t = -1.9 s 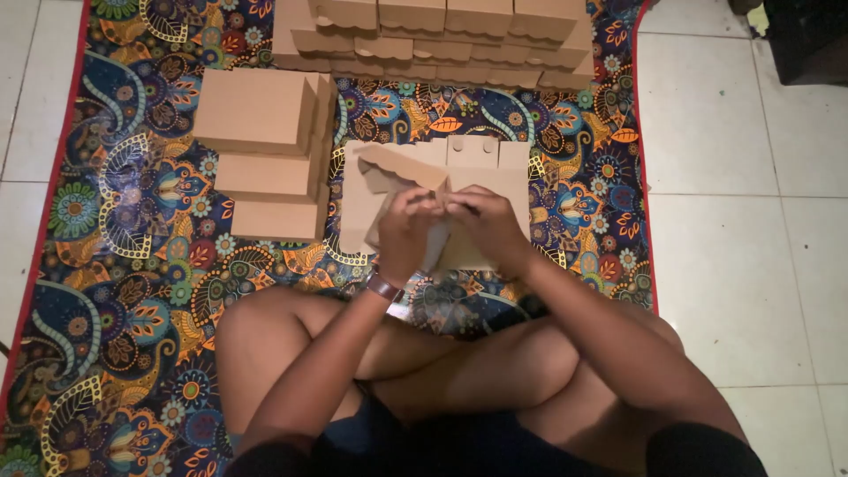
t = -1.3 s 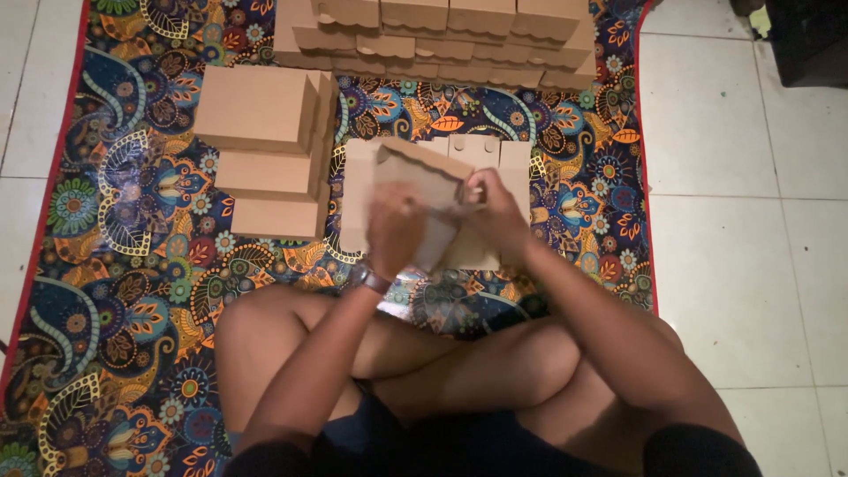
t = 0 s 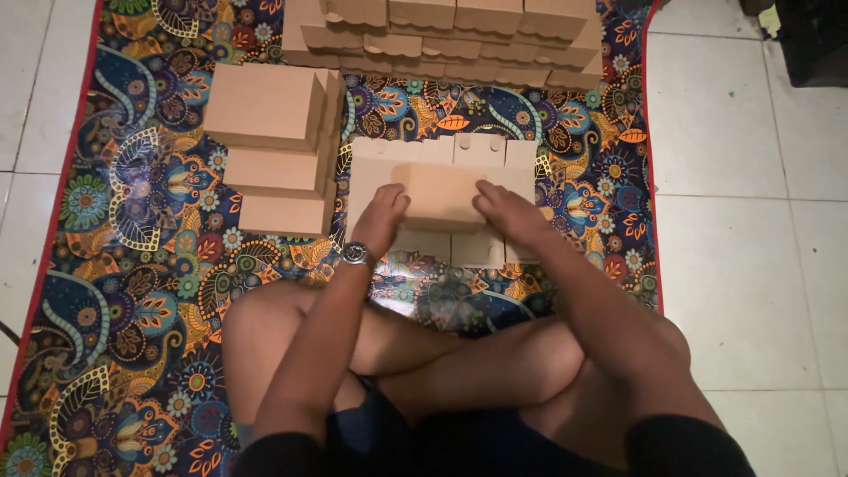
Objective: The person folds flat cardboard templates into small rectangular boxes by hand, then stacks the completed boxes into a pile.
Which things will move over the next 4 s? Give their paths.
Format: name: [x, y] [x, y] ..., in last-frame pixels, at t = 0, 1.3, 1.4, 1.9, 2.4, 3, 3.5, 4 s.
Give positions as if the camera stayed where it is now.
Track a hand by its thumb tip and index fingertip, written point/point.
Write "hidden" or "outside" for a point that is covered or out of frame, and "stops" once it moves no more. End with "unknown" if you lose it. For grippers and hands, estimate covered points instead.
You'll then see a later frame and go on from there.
folded brown cardboard box: [439, 196] [435, 188] [434, 189] [434, 189] [443, 191] [443, 191] [444, 189] [442, 179]
left hand: [398, 207]/[407, 197] [397, 208]/[388, 180] [398, 207]/[389, 178] [399, 212]/[392, 177] [409, 218]/[411, 202] [409, 212]/[414, 198] [417, 209]/[413, 191] [421, 196]/[417, 186]
right hand: [483, 216]/[475, 204] [468, 220]/[468, 191] [468, 219]/[468, 188] [471, 220]/[468, 191] [463, 223]/[474, 186] [462, 217]/[475, 187] [461, 206]/[472, 184] [459, 210]/[468, 168]

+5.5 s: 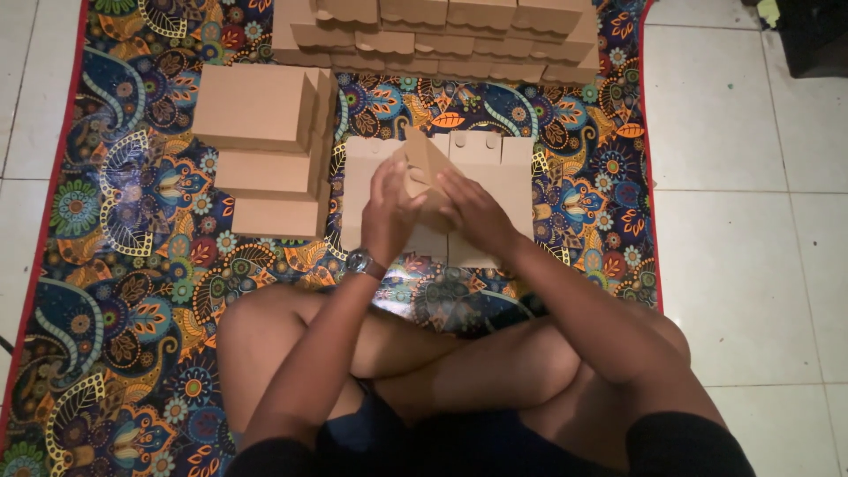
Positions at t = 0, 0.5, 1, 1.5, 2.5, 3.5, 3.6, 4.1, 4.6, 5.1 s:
folded brown cardboard box: [429, 175] [425, 178] [430, 175] [432, 174] [411, 176] outside outside outside stops
left hand: [425, 194]/[401, 158] [417, 196]/[410, 181] [433, 199]/[430, 185] [385, 175]/[383, 162] [374, 160]/[356, 154] [423, 199]/[413, 179] [425, 202]/[419, 185] [421, 193]/[417, 184] [423, 194]/[418, 184] [432, 202]/[422, 179]
right hand: [440, 208]/[439, 177] [438, 210]/[436, 178] [434, 206]/[434, 183] [478, 170]/[484, 155] [466, 226]/[449, 160] [450, 37]/outside outside outside outside [409, 29]/outside

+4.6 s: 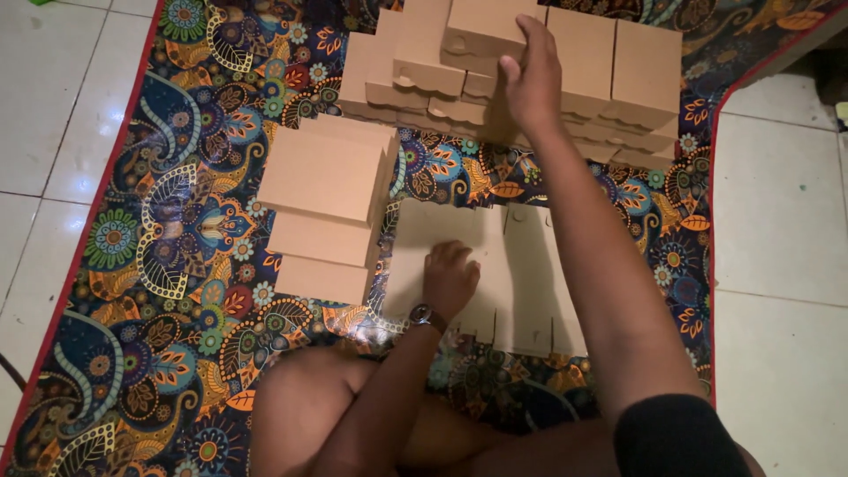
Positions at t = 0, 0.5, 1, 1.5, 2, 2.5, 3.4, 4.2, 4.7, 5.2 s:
folded brown cardboard box: [488, 29] [484, 31] [476, 54] stops
flat die-cut cardboard box template: [482, 276] [482, 276] [482, 276] [482, 276] [489, 275] [556, 279] [596, 315] [517, 275] [497, 266] [494, 263]
left hand: [474, 264]/[470, 253] [483, 275]/[475, 249] [495, 303]/[489, 258] [478, 318]/[481, 294] [502, 382]/[511, 352] [501, 329]/[489, 311] [455, 320]/[438, 281] [455, 304]/[447, 281] [430, 294]/[426, 269] [468, 295]/[463, 313]
right hand: [507, 58]/[524, 14] [487, 98]/[494, 61] [486, 205]/[488, 171] [521, 334]/[516, 312] [537, 294]/[540, 290] [633, 283]/[622, 282] [667, 304]/[658, 294] [538, 321]/[541, 304] [550, 325]/[552, 324] [532, 331]/[506, 308]

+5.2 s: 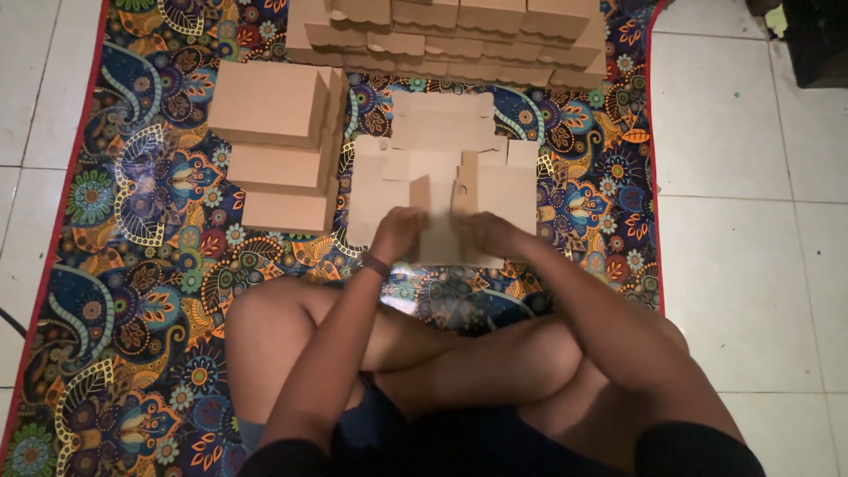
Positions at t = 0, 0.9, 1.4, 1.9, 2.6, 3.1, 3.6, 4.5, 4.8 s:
flat die-cut cardboard box template: [443, 179] [443, 178] [447, 178] [453, 181] [459, 176] [457, 176] [455, 181] [445, 212] [444, 214]
left hand: [424, 213]/[422, 231] [458, 258]/[457, 223] [458, 258]/[455, 224] [458, 260]/[457, 224] [432, 235]/[444, 216] [425, 229]/[429, 207] [428, 284]/[419, 276] [432, 229]/[426, 232] [444, 251]/[417, 221]
right hand: [483, 236]/[461, 223] [480, 185]/[494, 199] [485, 246]/[493, 253] [470, 268]/[466, 260] [448, 247]/[441, 213] [443, 248]/[446, 219] [445, 258]/[445, 224] [465, 226]/[468, 222] [469, 230]/[467, 223]

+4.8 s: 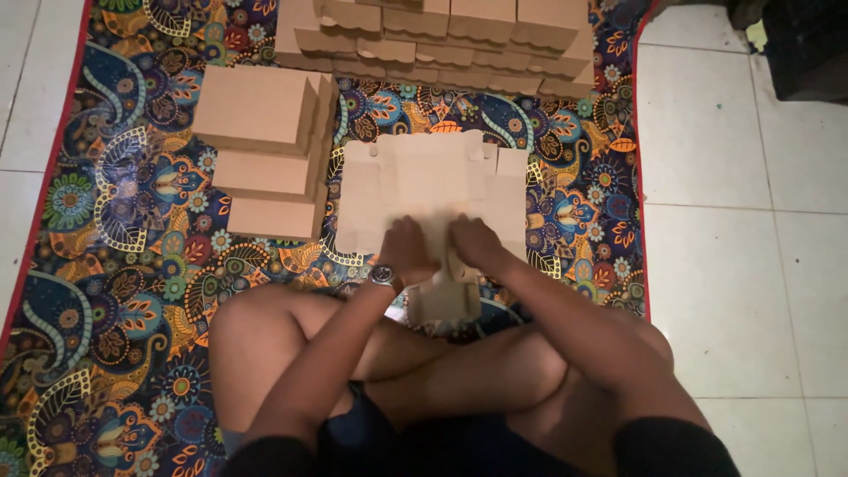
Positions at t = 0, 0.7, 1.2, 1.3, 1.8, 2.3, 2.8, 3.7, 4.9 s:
flat die-cut cardboard box template: [437, 225] [431, 269] [428, 269] [428, 270] [430, 270] [432, 273] [435, 269] [437, 210] [439, 206]
left hand: [436, 264]/[410, 233] [392, 228]/[371, 227] [399, 236]/[405, 231] [400, 237]/[409, 232] [401, 213]/[395, 219] [410, 222]/[411, 203] [402, 226]/[405, 214] [429, 269]/[424, 267] [414, 261]/[426, 251]
right hand: [462, 242]/[460, 235] [481, 249]/[486, 238] [460, 243]/[455, 235] [461, 245]/[455, 238] [476, 215]/[484, 205] [470, 232]/[460, 204] [468, 238]/[470, 214] [460, 290]/[459, 273] [463, 253]/[450, 215]

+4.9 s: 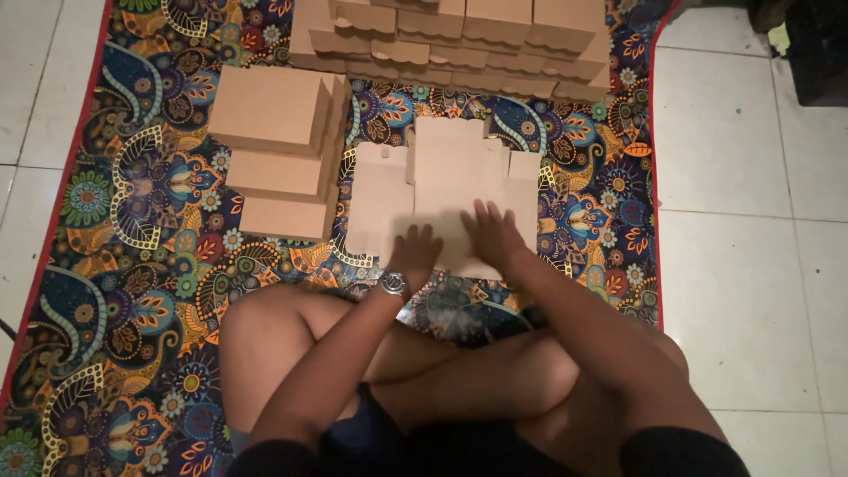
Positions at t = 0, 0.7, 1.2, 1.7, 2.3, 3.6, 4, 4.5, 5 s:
flat die-cut cardboard box template: [450, 201] [452, 211] [453, 206] [452, 201] [448, 223] [442, 247] [448, 261] stops
left hand: [425, 255]/[437, 246] [430, 273]/[421, 242] [421, 206]/[430, 189] [433, 239]/[430, 210] [398, 192]/[380, 189] [397, 206]/[414, 187] [428, 210]/[427, 220] [417, 205]/[419, 202] [416, 238]/[424, 230]
right hand: [473, 249]/[462, 211] [489, 262]/[485, 258] [480, 219]/[475, 213] [460, 250]/[471, 196] [479, 238]/[479, 221] [504, 203]/[482, 187] [446, 214]/[454, 209] [470, 206]/[475, 210] [448, 225]/[437, 205]

